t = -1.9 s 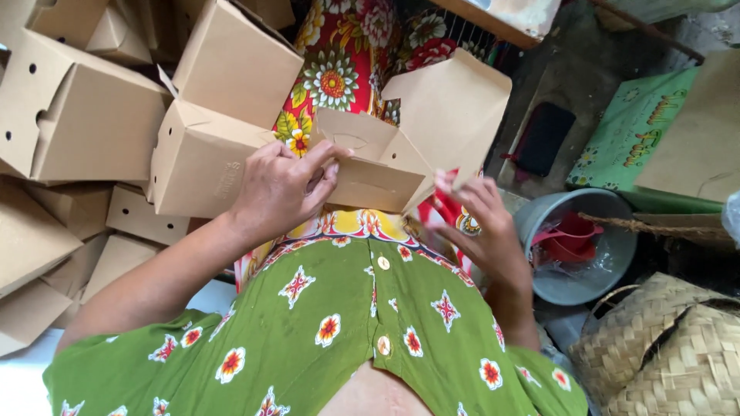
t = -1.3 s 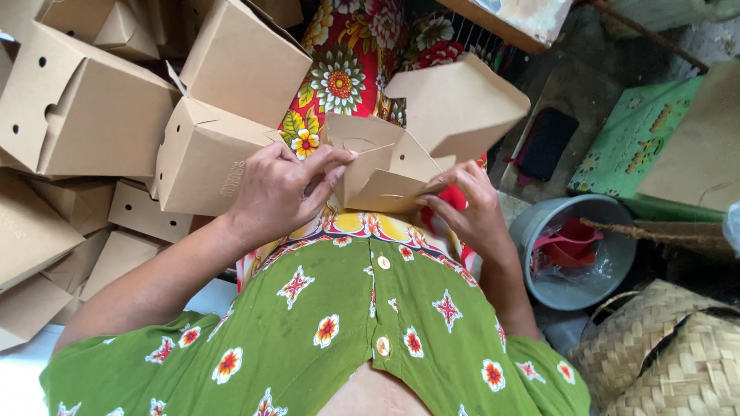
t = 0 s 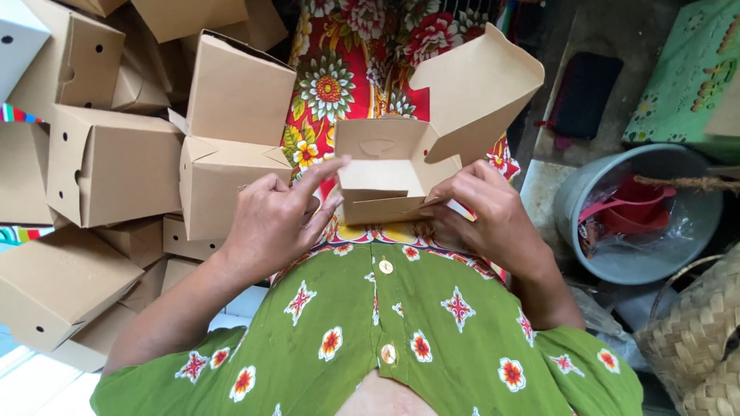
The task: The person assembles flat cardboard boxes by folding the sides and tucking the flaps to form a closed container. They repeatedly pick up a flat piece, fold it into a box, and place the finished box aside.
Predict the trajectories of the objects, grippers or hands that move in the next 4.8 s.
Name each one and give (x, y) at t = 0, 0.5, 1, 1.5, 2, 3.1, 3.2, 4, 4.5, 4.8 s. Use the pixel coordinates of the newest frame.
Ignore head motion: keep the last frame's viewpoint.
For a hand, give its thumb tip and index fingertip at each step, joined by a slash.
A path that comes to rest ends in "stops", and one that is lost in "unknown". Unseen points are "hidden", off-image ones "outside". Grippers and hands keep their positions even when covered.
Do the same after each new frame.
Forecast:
brown cardboard box with lid: (399, 164) (404, 172) (417, 164) (416, 161) (399, 162) (393, 156) (392, 159) (367, 168) (359, 175) (364, 168)
left hand: (332, 200)/(342, 172) (336, 199)/(353, 194) (327, 197)/(336, 196) (321, 202)/(331, 196) (342, 188)/(344, 177) (343, 196)/(347, 185) (345, 196)/(350, 185) (344, 203)/(348, 194) (331, 197)/(335, 190) (341, 204)/(346, 193)
right hand: (427, 209)/(430, 202) (426, 213)/(431, 206) (460, 198)/(466, 191) (465, 172)/(477, 156) (439, 201)/(446, 177) (427, 186)/(435, 170) (421, 192)/(431, 184) (414, 216)/(409, 204) (407, 196)/(409, 184) (398, 192)/(401, 179)

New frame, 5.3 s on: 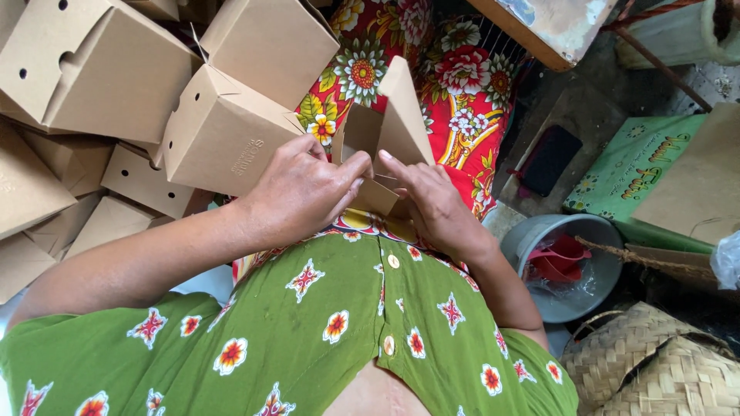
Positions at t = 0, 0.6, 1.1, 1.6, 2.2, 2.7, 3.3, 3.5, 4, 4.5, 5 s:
brown cardboard box with lid: (382, 153) (381, 156) (383, 157) (390, 159) (410, 155) (407, 154) (403, 153) (406, 152) (410, 144) stops
left hand: (357, 183)/(358, 179) (362, 178)/(367, 171) (369, 176)/(369, 171) (366, 180)/(368, 179) (368, 183)/(376, 172) (370, 185)/(371, 179) (371, 185)/(371, 177) (372, 185)/(371, 177) (372, 181)/(384, 160) (377, 178)/(372, 169) (372, 167)/(379, 166)
right hand: (403, 192)/(388, 159) (396, 196)/(401, 182) (401, 203)/(406, 188) (412, 174)/(395, 139) (532, 193)/(539, 176) (431, 194)/(430, 162) (409, 195)/(411, 190) (409, 192)/(415, 189) (406, 189)/(407, 180) stops

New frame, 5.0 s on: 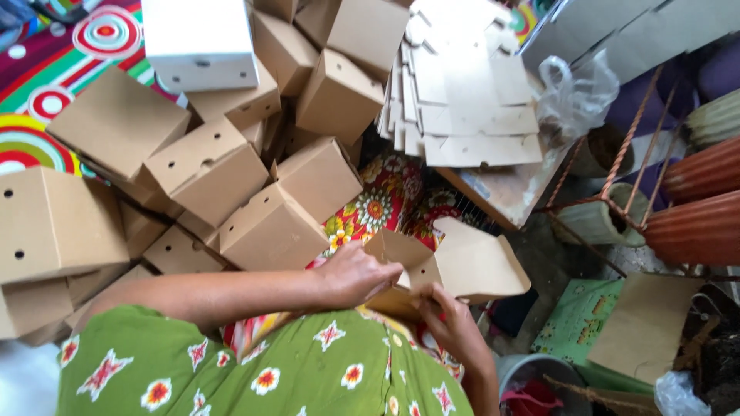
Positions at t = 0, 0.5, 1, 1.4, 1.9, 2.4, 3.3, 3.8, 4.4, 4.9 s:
brown cardboard box with lid: (416, 268) (408, 274) (412, 281) (417, 289) (407, 287) (407, 287) (397, 285) (422, 291) (413, 288) (418, 285)
left hand: (387, 284)/(391, 285) (385, 289)/(387, 294) (373, 285)/(383, 284) (373, 287)/(377, 290) (377, 290)/(379, 294) (379, 293)/(380, 298) (376, 303)/(380, 307) (381, 309)/(383, 313) (379, 307)/(383, 306) (388, 304)/(395, 307)
right hand: (414, 308)/(411, 301) (407, 310)/(400, 291) (504, 320)/(524, 287) (482, 293)/(499, 269) (433, 317)/(447, 271) (429, 323)/(452, 296) (407, 257)/(390, 242) (455, 280)/(441, 246) (425, 290)/(428, 233) (422, 328)/(423, 302)

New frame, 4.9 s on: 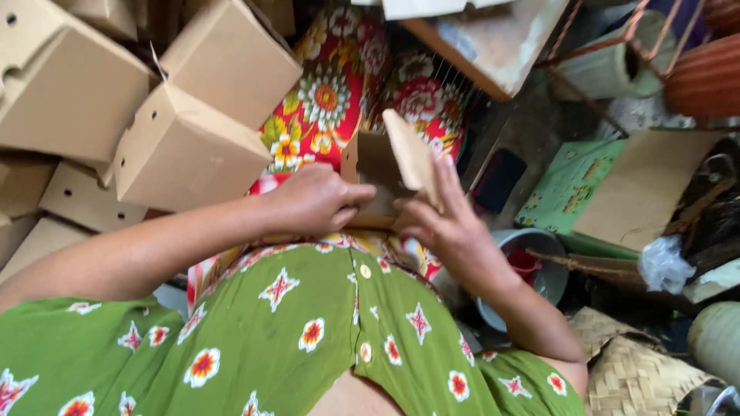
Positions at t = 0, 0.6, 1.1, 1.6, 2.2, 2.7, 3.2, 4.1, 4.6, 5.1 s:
brown cardboard box with lid: (391, 179) (388, 181) (391, 181) (402, 187) (379, 181) (386, 181) (400, 185) stops
left hand: (357, 206)/(366, 206) (359, 206)/(364, 208) (359, 218)/(368, 217) (361, 218)/(365, 218) (363, 219)/(383, 215) (361, 213)/(381, 206) (360, 199)/(393, 193) (355, 199)/(381, 186) (357, 194)/(385, 179) (355, 185)/(385, 172)
right hand: (398, 230)/(398, 202) (399, 229)/(397, 203) (415, 189)/(392, 103) (464, 196)/(466, 140) (408, 208)/(396, 143) (388, 213)/(382, 164) (393, 202)/(390, 166) (403, 242)/(402, 185) (418, 227)/(409, 197) (463, 185)/(460, 157)

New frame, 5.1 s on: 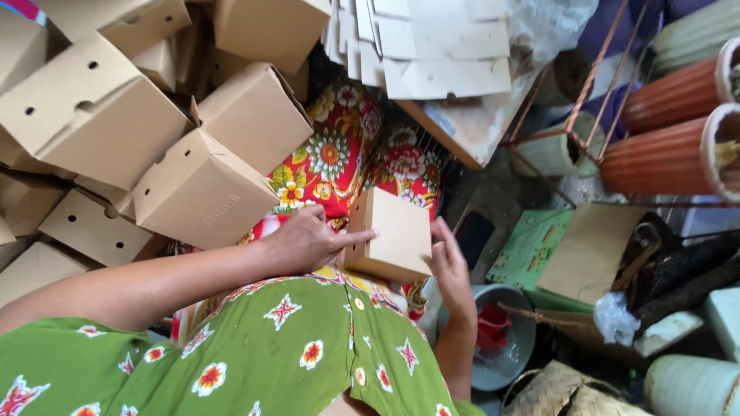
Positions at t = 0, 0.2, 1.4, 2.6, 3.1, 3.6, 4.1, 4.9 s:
brown cardboard box with lid: (390, 236) (388, 236) hidden outside outside hidden hidden hidden
die-cut cardboard box blank: (439, 8) (439, 8) (439, 8) (439, 8) outside (483, 84) (355, 227) (353, 229)
left hand: (348, 236)/(375, 226) (347, 238)/(376, 228) (338, 261)/(343, 259) (323, 250)/(328, 252) (323, 248)/(328, 252) (325, 250)/(331, 252) (315, 258)/(303, 254) (318, 262)/(316, 251)
right hand: (441, 243)/(438, 218) (431, 250)/(429, 222) (383, 57)/(413, 15) (409, 61)/(405, 44) (480, 16)/(470, 23) (564, 189)/(573, 178) (464, 316)/(423, 273) (383, 288)/(366, 276)

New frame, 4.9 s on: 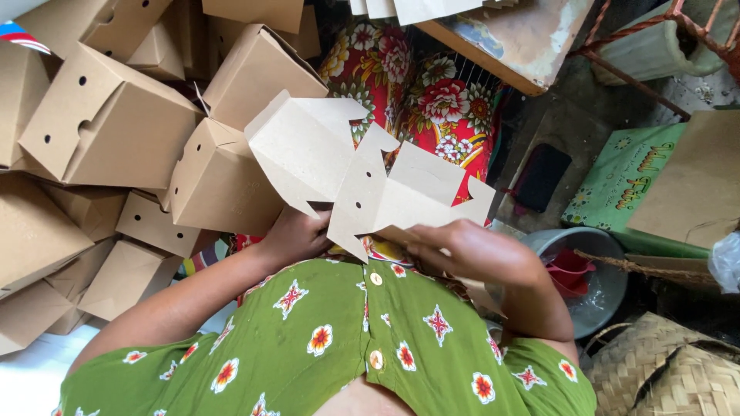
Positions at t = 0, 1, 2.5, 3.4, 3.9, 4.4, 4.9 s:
die-cut cardboard box blank: (372, 191) (385, 197) (372, 193) (371, 187) (369, 188) (377, 186) (398, 197)
left hand: (348, 228)/(346, 216) (324, 217)/(353, 195) (323, 207)/(343, 179) (346, 214)/(366, 189) (353, 218)/(371, 195) (353, 220)/(372, 194) (357, 220)/(376, 202)
right hand: (412, 253)/(394, 240) (423, 215)/(406, 205) (429, 238)/(429, 213) (407, 248)/(397, 214) (405, 245)/(402, 214) (401, 212)/(399, 200) (424, 226)/(426, 215)

